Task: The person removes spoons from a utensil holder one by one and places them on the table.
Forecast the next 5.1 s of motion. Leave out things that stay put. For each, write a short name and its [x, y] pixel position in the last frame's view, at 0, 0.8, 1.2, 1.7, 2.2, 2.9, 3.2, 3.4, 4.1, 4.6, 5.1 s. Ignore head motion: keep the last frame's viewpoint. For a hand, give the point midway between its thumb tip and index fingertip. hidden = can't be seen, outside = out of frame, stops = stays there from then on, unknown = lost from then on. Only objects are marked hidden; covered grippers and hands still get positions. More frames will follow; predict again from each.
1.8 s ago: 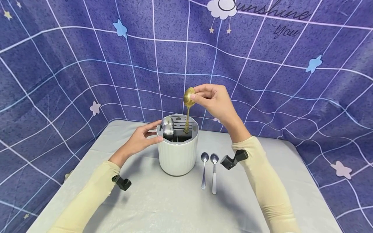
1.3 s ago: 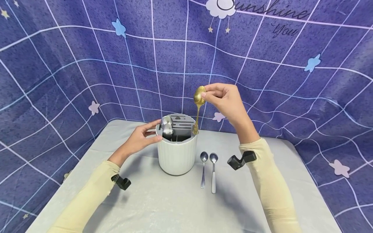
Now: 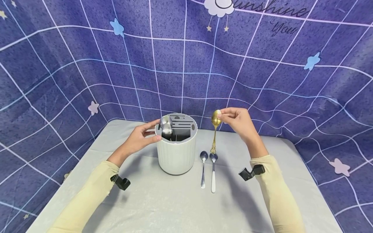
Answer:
gold ornate spoon: [215, 131] [223, 146] [228, 151] [228, 160] [227, 165] [225, 167] [225, 168] [224, 168] [226, 170] [226, 174] [226, 174]
right hand: [215, 115] [220, 129] [222, 135] [223, 143] [222, 148] [221, 151] [220, 152] [220, 153] [222, 156] [227, 154] [225, 137]

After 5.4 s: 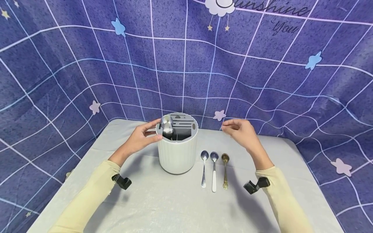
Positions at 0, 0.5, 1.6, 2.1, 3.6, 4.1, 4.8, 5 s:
plain silver spoon: [168, 129] [168, 129] [168, 129] [167, 129] [169, 131] [170, 130] [173, 126] [174, 123]
right hand: [218, 127] [197, 118] [169, 126] [167, 127] [169, 131] [170, 129] [174, 121] [174, 118]

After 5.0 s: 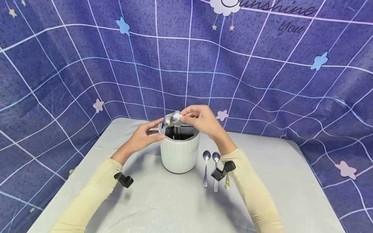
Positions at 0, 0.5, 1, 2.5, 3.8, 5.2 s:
plain silver spoon: [177, 122] [178, 118] [180, 115] [210, 109] [234, 130] [243, 158]
right hand: [177, 118] [179, 110] [180, 103] [215, 94] [238, 116] [243, 143]

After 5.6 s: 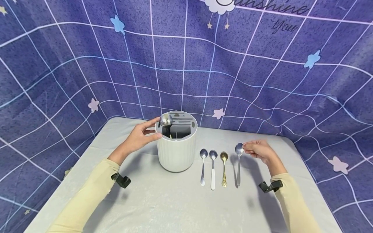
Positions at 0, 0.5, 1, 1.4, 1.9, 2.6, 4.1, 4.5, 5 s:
plain silver spoon: [239, 164] [238, 168] [236, 170] [236, 171] [236, 173] [238, 176] stops
right hand: [237, 147] [236, 152] [234, 154] [233, 155] [232, 156] [238, 157] [212, 121] [193, 114] [174, 115]

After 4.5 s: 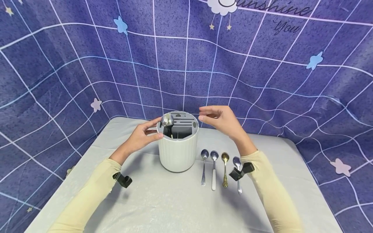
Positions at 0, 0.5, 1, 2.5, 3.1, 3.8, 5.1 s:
spoon with pale yellow handle: [168, 120] [168, 120] [168, 120] [172, 122] [174, 122] [176, 119] [182, 105]
right hand: [195, 115] [175, 116] [167, 116] [170, 122] [173, 121] [175, 108] [181, 88]

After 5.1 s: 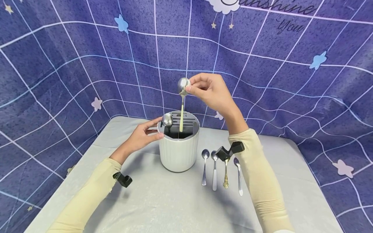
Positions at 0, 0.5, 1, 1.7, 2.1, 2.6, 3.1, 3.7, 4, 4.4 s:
spoon with pale yellow handle: [183, 105] [194, 100] [207, 103] [221, 115] [228, 121] [234, 132] [241, 143] [248, 154] [251, 160] [254, 166]
right hand: [182, 88] [195, 82] [210, 85] [223, 97] [230, 104] [236, 113] [242, 123] [248, 134] [249, 140] [251, 146]

